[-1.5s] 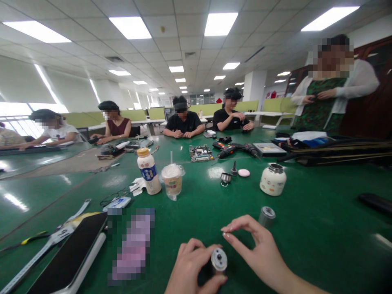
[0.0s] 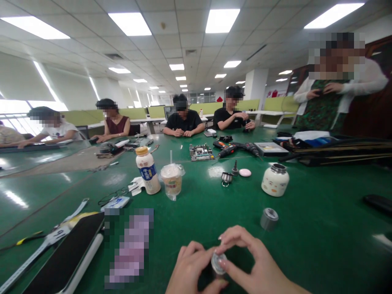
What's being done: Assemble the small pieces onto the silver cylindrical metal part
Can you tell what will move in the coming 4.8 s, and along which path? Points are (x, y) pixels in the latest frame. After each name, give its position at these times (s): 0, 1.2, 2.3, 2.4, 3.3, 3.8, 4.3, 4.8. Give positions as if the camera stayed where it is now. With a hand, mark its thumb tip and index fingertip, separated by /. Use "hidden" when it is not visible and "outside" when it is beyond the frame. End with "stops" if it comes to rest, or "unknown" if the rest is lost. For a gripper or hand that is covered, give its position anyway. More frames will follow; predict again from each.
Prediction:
tiny metal piece: (220, 256) (220, 256) (224, 234) (222, 251) (221, 248) (227, 228) (219, 258) (218, 257)
right hand: (223, 258)/(223, 249) (224, 251)/(228, 255) (226, 233)/(231, 238) (223, 248)/(227, 255) (223, 246)/(227, 237) (229, 228)/(229, 228) (221, 257)/(223, 262) (223, 258)/(224, 246)

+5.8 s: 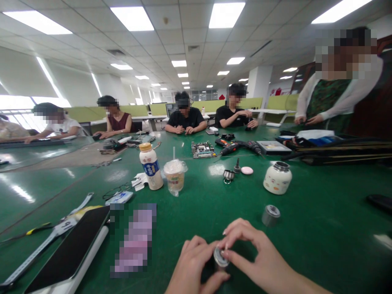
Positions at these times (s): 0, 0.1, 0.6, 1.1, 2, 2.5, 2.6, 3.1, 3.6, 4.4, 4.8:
tiny metal piece: (221, 251) (221, 251) (221, 251) (222, 252) (204, 222) (222, 250) (223, 252) (223, 251) (200, 226) (222, 250) (223, 252)
left hand: (228, 277)/(228, 250) (228, 277)/(228, 251) (226, 279)/(223, 243) (219, 259)/(228, 248) (199, 226)/(205, 222) (217, 253)/(231, 245) (212, 255)/(228, 233) (222, 256)/(224, 229) (196, 226)/(197, 214) (213, 255)/(224, 234) (212, 255)/(218, 226)
right hand: (224, 249)/(227, 251) (223, 252)/(226, 254) (228, 257)/(224, 238) (221, 275)/(215, 252) (221, 277)/(214, 252) (220, 275)/(215, 253) (221, 276)/(214, 251) (221, 276)/(215, 252) (222, 278)/(215, 252) stops

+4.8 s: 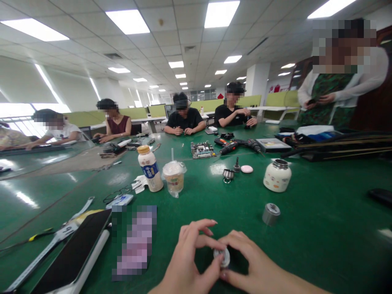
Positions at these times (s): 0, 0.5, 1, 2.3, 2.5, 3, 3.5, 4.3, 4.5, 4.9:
tiny metal piece: (222, 252) (221, 251) (222, 251) (222, 252) (221, 252) (221, 251) (197, 226) (223, 254) stops
left hand: (212, 255)/(216, 227) (211, 258)/(216, 226) (214, 256)/(216, 226) (217, 255)/(223, 237) (213, 257)/(218, 227) (214, 255)/(216, 226) (195, 225)/(191, 212) (222, 257)/(218, 231) (220, 254)/(215, 231) (219, 253)/(218, 232)

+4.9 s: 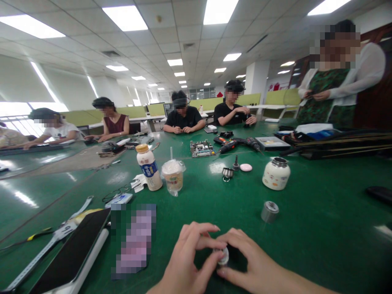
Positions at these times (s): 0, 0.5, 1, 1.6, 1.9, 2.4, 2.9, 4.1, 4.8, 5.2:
tiny metal piece: (221, 249) (221, 249) (221, 249) (221, 250) (208, 227) (202, 229) (220, 247) (220, 249) (219, 244) (196, 228)
left hand: (218, 250)/(217, 230) (209, 255)/(216, 227) (205, 242)/(215, 255) (218, 252)/(219, 252) (203, 231)/(202, 231) (200, 230)/(198, 224) (215, 250)/(220, 240) (213, 256)/(219, 232) (212, 245)/(208, 227) (194, 229)/(191, 213)

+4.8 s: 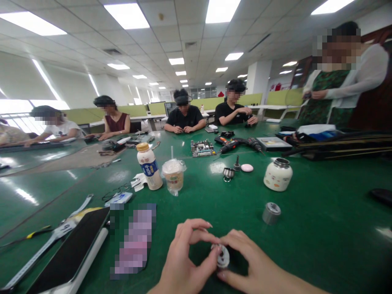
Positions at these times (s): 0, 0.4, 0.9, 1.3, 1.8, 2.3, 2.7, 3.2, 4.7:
tiny metal piece: (219, 246) (196, 228) (222, 250) (223, 252) (221, 253) (222, 252) (220, 244) (201, 230) (221, 250)
left hand: (212, 246)/(208, 228) (194, 229)/(192, 213) (219, 249)/(212, 225) (217, 254)/(221, 231) (212, 254)/(222, 232) (216, 256)/(216, 230) (215, 245)/(210, 227) (198, 231)/(197, 219) (211, 257)/(216, 229)

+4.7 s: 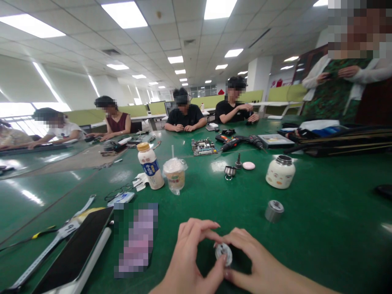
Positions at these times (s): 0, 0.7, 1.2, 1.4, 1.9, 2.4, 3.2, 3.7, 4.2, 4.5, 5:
tiny metal piece: (224, 249) (214, 232) (203, 226) (219, 241) (224, 251) (224, 251) (223, 250) (223, 250) (231, 221) (228, 221) (224, 250)
left hand: (214, 256)/(219, 228) (208, 234)/(203, 219) (200, 227)/(197, 214) (214, 241)/(205, 227) (217, 254)/(227, 243) (215, 256)/(221, 238) (223, 278)/(221, 240) (226, 273)/(226, 249) (226, 276)/(225, 247) (227, 274)/(225, 247) (227, 272)/(227, 249)
right hand: (225, 275)/(217, 252) (224, 276)/(216, 251) (224, 277)/(217, 252) (223, 276)/(217, 251) (224, 275)/(217, 254) (224, 276)/(217, 254) (234, 259)/(219, 245) (222, 253)/(221, 254) (233, 224)/(227, 216) (230, 222)/(225, 219) (223, 248)/(224, 256)

